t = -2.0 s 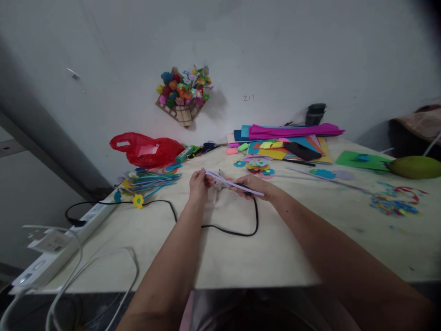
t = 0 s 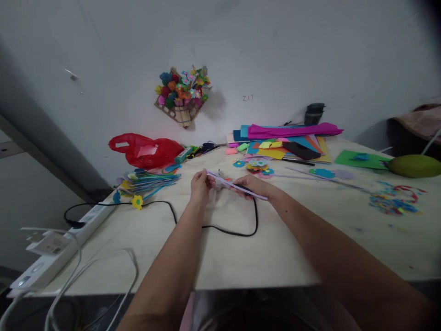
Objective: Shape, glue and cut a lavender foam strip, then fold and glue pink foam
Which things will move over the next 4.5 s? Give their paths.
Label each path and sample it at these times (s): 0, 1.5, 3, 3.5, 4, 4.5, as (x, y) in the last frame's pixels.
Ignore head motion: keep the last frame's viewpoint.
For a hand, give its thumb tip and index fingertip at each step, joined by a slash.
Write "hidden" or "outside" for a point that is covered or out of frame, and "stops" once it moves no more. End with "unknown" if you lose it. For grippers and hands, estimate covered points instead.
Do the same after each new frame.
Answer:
left hand: (207, 168)/(207, 175) (218, 173)/(215, 174) (215, 171)/(213, 174) (217, 173)/(215, 174) (218, 172)/(215, 175) (215, 170)/(212, 174)

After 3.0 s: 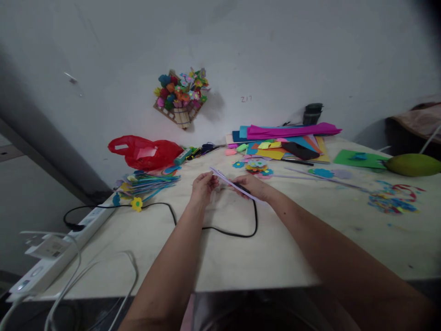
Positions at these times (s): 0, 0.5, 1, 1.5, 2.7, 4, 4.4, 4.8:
thin lavender foam strip: (236, 186) (240, 187) (240, 186) (241, 187) (242, 188) (243, 188) (244, 190) (234, 185)
black-handled scissors: (237, 186) (235, 186) (236, 186) (236, 186) (236, 186) (236, 185) (236, 184) (246, 176)
right hand: (230, 187)/(228, 189) (231, 186)/(230, 190) (230, 185)/(230, 190) (230, 187)/(228, 189) (231, 187)/(230, 190) (230, 187)/(231, 191) (230, 187)/(230, 190) (241, 180)/(243, 177)

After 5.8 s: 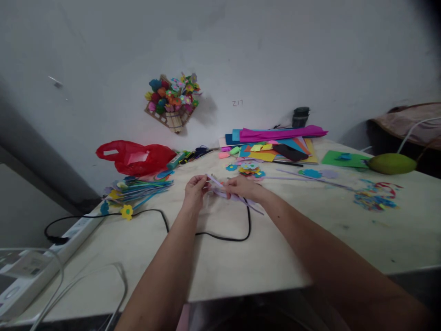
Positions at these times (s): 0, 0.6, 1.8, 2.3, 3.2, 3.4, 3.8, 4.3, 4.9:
thin lavender foam strip: (236, 195) (229, 191) (257, 136) (282, 164) (256, 161) (256, 161) (256, 161) hidden hidden
wide lavender foam piece: (231, 196) (231, 196) (231, 196) (231, 196) (226, 193) (225, 193) (225, 186) (256, 168) (325, 173)
left hand: (209, 176)/(206, 178) (204, 174)/(203, 179) (193, 171)/(204, 175) (196, 174)/(205, 177) (204, 175)/(206, 177) stops
right hand: (223, 188)/(229, 196) (226, 196)/(231, 199) (245, 162)/(245, 165) (278, 163)/(277, 166) (227, 196)/(229, 191) (227, 197)/(229, 194) (228, 188)/(228, 190) (265, 155)/(264, 153) (288, 158)/(286, 157)

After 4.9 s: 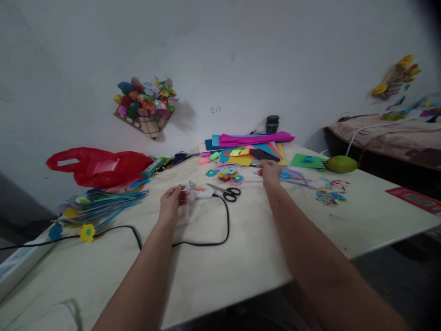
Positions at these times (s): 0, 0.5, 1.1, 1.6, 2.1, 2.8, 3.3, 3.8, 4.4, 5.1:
white hot glue gun: (199, 193) (199, 193) (199, 193) (199, 193) (197, 193) (195, 190) (186, 192) stops
left hand: (184, 185)/(185, 187) (183, 185)/(186, 187) (186, 185)/(187, 188) (193, 199)/(189, 188) (185, 201)/(188, 189) (194, 193)/(194, 182) (213, 187)/(215, 181) (219, 172)/(213, 174) (231, 172)/(224, 175) (242, 169)/(238, 168)
right hand: (262, 162)/(261, 161) (242, 183)/(241, 176) (245, 182)/(241, 180) (247, 183)/(243, 182) (248, 184)/(243, 182) (236, 184)/(235, 178) (227, 175)/(229, 175) (222, 178)/(222, 174) (256, 161)/(261, 154) (261, 160)/(270, 153)

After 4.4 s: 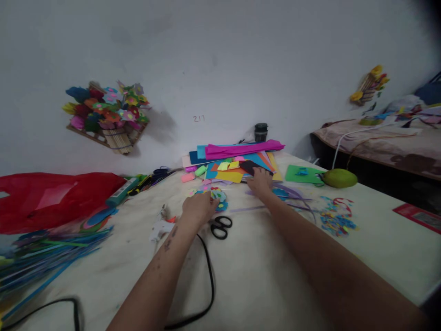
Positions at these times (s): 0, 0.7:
left hand: (219, 200)/(211, 200) (233, 193)/(228, 189)
right hand: (249, 178)/(253, 170) (253, 175)/(262, 167)

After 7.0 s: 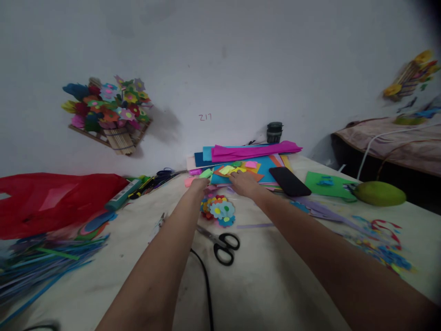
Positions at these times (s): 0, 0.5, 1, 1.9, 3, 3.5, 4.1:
pink foam sheet: hidden (221, 182) (221, 182) (227, 183) (238, 198) (211, 187) (192, 242)
right hand: (232, 184)/(231, 181) (237, 180)/(236, 180) (238, 172)/(239, 173) (238, 169)/(239, 171) (225, 180)/(228, 177) (221, 180)/(226, 186) (206, 226)/(213, 226)

